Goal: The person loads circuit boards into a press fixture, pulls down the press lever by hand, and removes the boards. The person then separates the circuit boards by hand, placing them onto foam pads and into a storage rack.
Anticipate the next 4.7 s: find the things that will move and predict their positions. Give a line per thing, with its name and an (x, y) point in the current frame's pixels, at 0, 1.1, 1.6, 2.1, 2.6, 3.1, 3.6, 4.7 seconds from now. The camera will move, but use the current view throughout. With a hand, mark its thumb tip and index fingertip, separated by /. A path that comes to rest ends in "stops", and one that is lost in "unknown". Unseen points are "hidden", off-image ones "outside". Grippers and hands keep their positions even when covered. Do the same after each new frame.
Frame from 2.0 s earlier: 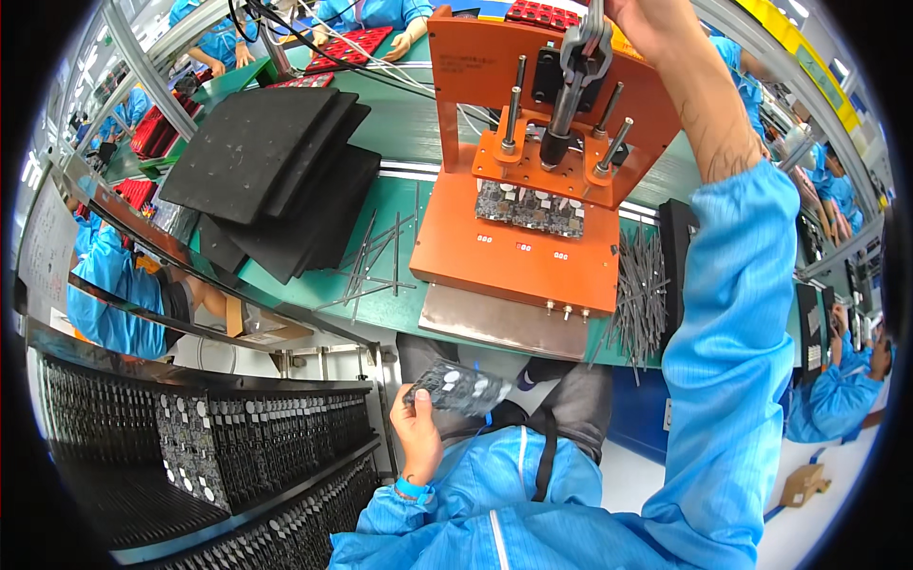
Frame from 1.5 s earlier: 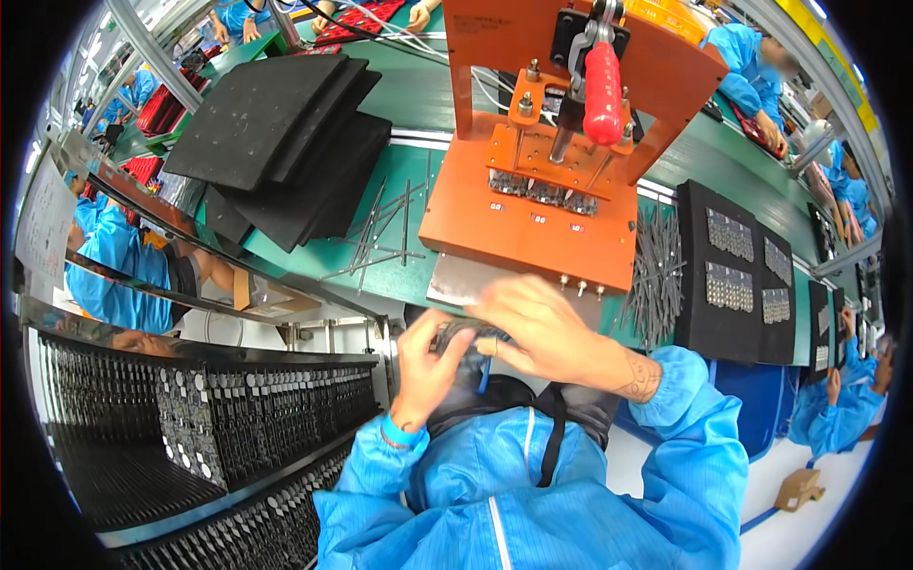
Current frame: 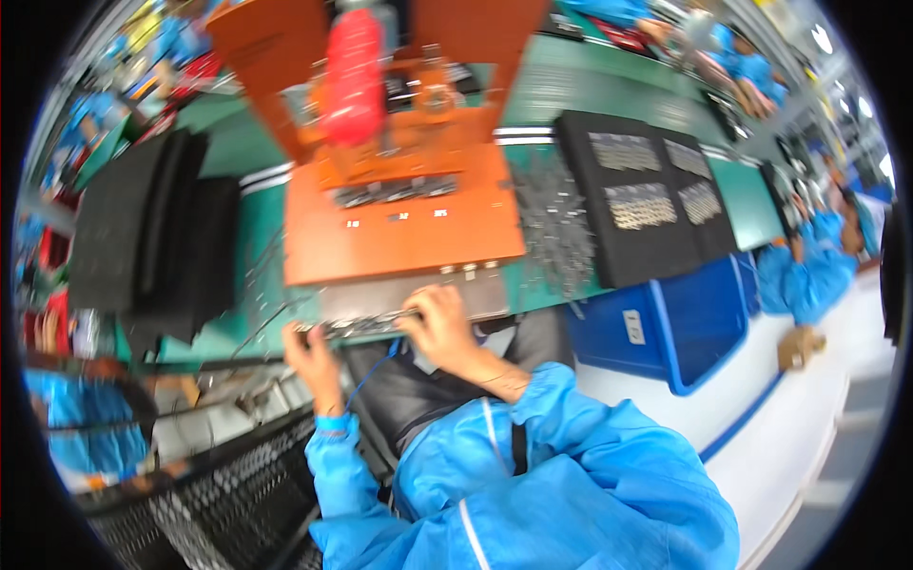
circuit board: (359, 326) (366, 307) (371, 302) (372, 316) (374, 314) (373, 313) (371, 313) (697, 231)
left hand: (315, 322)/(312, 327) (301, 310)/(310, 307) (320, 313)/(310, 300) (323, 323)/(315, 317) (332, 315)/(325, 324) (331, 316)/(323, 325) (333, 350)/(297, 327) (602, 275)/(577, 228)
right hand: (400, 319)/(409, 308) (410, 288)/(403, 284) (410, 300)/(416, 294) (410, 316)/(420, 311) (408, 312)/(420, 304) (412, 309)/(425, 302) (417, 323)/(422, 319) (717, 256)/(709, 251)

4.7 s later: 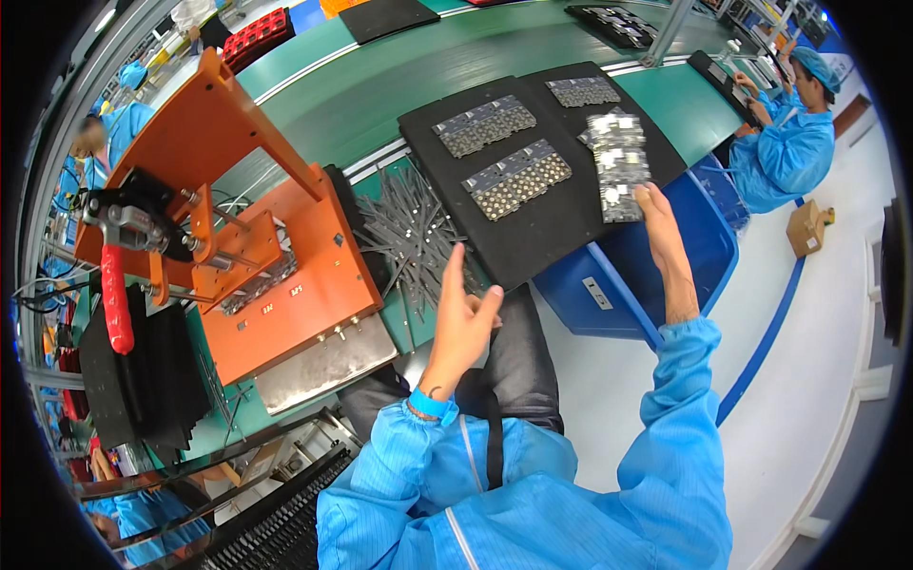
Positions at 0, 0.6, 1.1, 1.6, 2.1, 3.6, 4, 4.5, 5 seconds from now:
circuit board: (619, 167) (647, 136) (693, 122) (506, 80) (474, 120) stops
black foam pad: (502, 178) (533, 155) (609, 119) stops
circuit board: (484, 125) (515, 100) (591, 85) stops
circuit board: (516, 180) (547, 139) (624, 124) stops
left hand: (485, 281)/(445, 241) (575, 259)/(536, 201) (664, 209)/(626, 168) (567, 266)/(570, 218) (567, 260)/(563, 215) (423, 404)/(408, 382) (451, 340)/(452, 330) (461, 304)/(459, 299) (472, 316)/(468, 300)
right hand: (644, 192)/(636, 187) (671, 158)/(661, 155) (708, 135)/(699, 131) (552, 95)/(543, 81) (531, 124)/(500, 106) (469, 342)/(464, 323) (462, 344)/(453, 331) (419, 233)/(440, 196) (412, 250)/(434, 180)

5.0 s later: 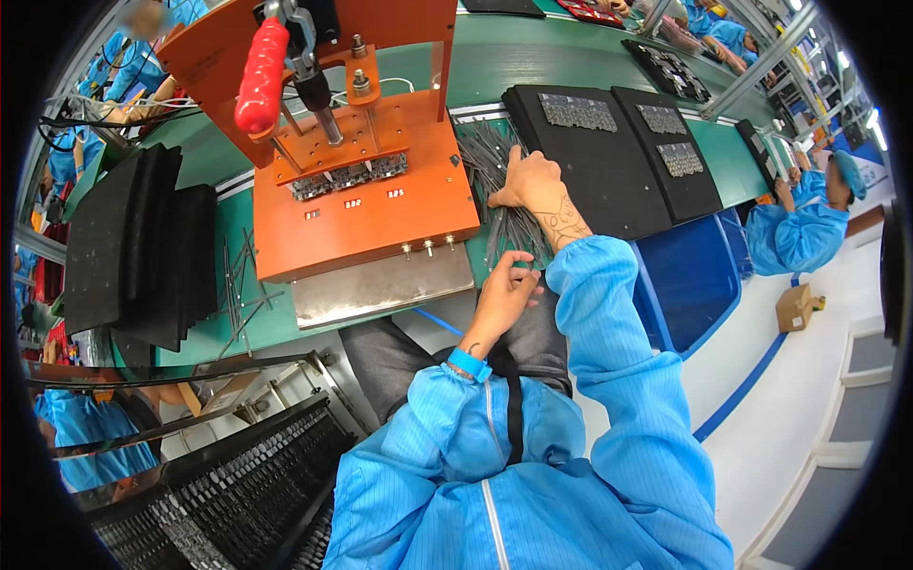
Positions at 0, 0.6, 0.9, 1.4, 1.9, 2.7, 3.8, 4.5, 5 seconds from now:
bunch of gray scrap strips: (502, 188) (502, 189) (502, 188) (505, 181) (502, 173) (492, 161) (491, 166) stops
left hand: (535, 275)/(530, 261) (522, 287)/(514, 259) (530, 287)/(525, 253) (558, 272)/(543, 236) (564, 261)/(553, 222) unknown
right hand: (487, 203)/(521, 149) (480, 192)/(518, 152) (483, 196)/(520, 149) (489, 188)/(527, 147) (490, 190)/(531, 155) (495, 178)/(511, 161) (493, 182)/(503, 173) (498, 175)/(500, 171) (490, 188)/(497, 177)

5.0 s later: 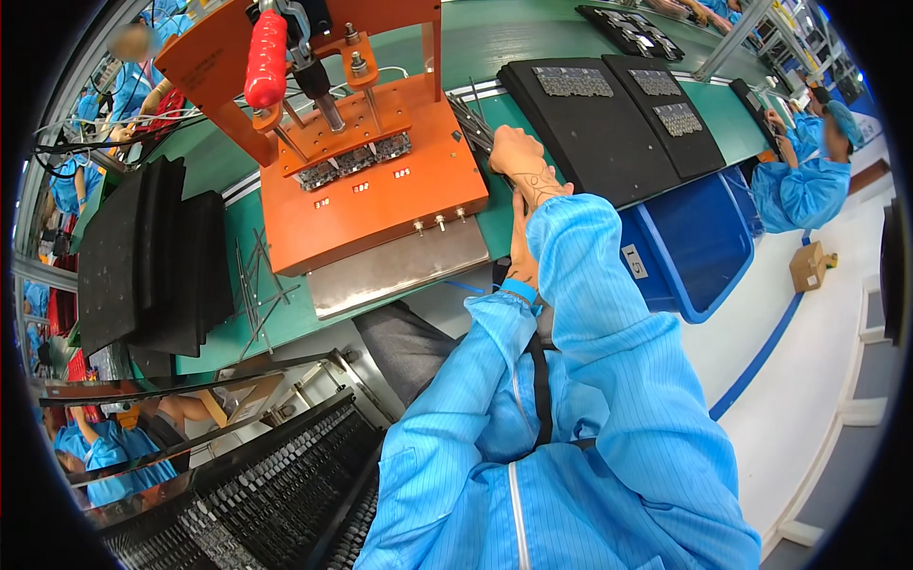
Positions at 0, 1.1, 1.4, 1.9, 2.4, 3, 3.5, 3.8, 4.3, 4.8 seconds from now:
circuit board: hidden hidden hidden hidden hidden hidden outside outside (238, 569) (253, 564)
circuit board: hidden hidden hidden hidden hidden hidden (205, 533) (205, 533) (205, 528) (217, 519)
bunch of gray scrap strips: (492, 145) (500, 140) (515, 127) (616, 112) (722, 247) hidden hidden hidden hidden hidden
left hand: (571, 219)/(565, 181) (572, 220)/(570, 186) (578, 228)/(567, 194) (560, 232)/(554, 206) (555, 232)/(549, 204) (575, 274)/(580, 258) (410, 369)/(395, 356) (375, 449)/(369, 438) (314, 545)/(312, 530) outside/(290, 552)
right hand: (493, 164)/(499, 153) (501, 159)/(511, 147) (513, 146)/(524, 143) (603, 87)/(602, 89) (724, 227)/(721, 239) (670, 159)/(667, 158) (297, 485)/(256, 515) (263, 529)/(241, 539) (256, 546)/(242, 538) (285, 543)/(271, 532)

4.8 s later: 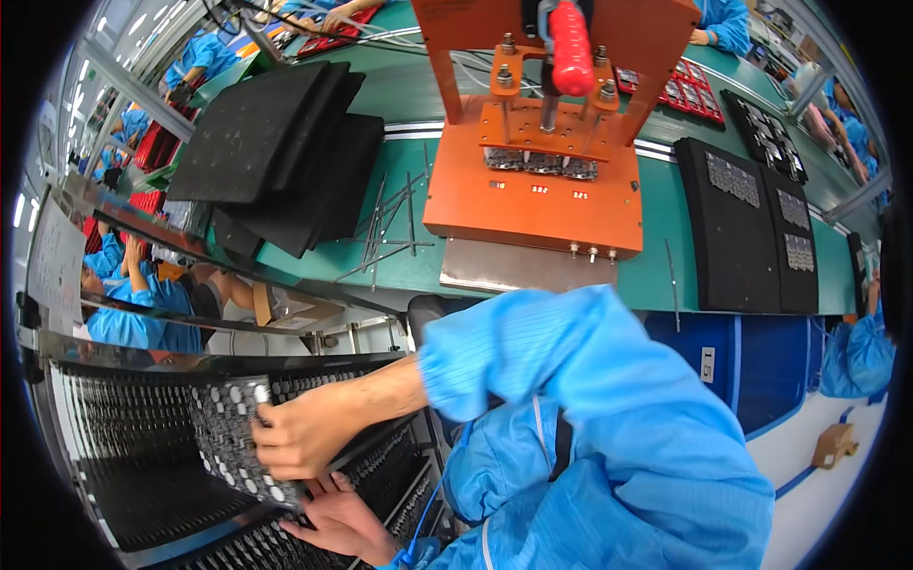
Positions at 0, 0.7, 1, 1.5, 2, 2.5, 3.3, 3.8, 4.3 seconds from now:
red-handled press lever: (571, 47) (571, 47) (571, 47) (571, 47) outside outside stops
circuit board: (539, 164) (539, 164) (539, 164) (539, 164) (539, 164) (539, 164) (501, 226) (527, 333) (541, 343)
circuit board: (250, 470) (487, 399) (544, 345) (467, 360) (465, 359) (512, 294) (602, 177) (531, 153) (544, 163)
circuit board: (235, 410) (584, 359) (615, 292) (604, 226) stops
left hand: (282, 515)/(281, 470) (484, 406)/(468, 377) (501, 286)/(544, 295) (439, 356)/(458, 343) (457, 370)/(444, 339) (515, 264)/(514, 203) (451, 255)/(445, 242) (479, 361)/(470, 347) (490, 358)/(491, 353)
right hand: (289, 463)/(283, 448) (589, 346)/(575, 330) (639, 235)/(628, 260) (585, 152)/(590, 127) outside (553, 316)/(528, 259) (622, 204)/(612, 163) (550, 174)/(538, 140) (532, 272)/(509, 248)

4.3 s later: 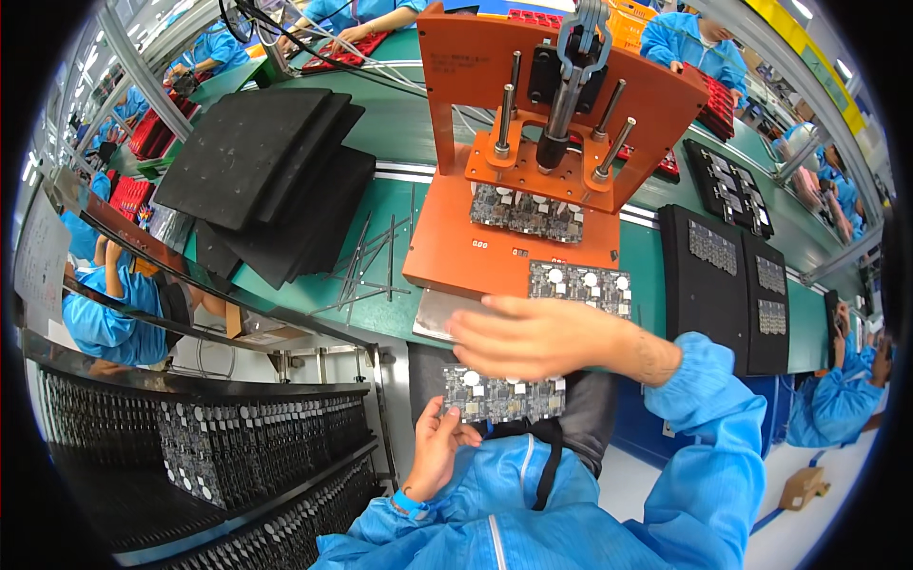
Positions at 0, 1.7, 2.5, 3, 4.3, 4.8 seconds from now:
circuit board: (505, 395) (467, 313) (453, 328) (443, 359) (706, 300) (699, 295)
left hand: (455, 406)/(456, 400) (407, 299)/(401, 278) (412, 311)/(403, 316) (398, 367)/(391, 342) (390, 335)/(394, 330) (588, 398)/(590, 395)
right hand: (502, 336)/(482, 313) (498, 328)/(507, 329) (491, 338)/(505, 338) (492, 369)/(497, 369) (729, 342)/(734, 321) (709, 358)/(737, 362)

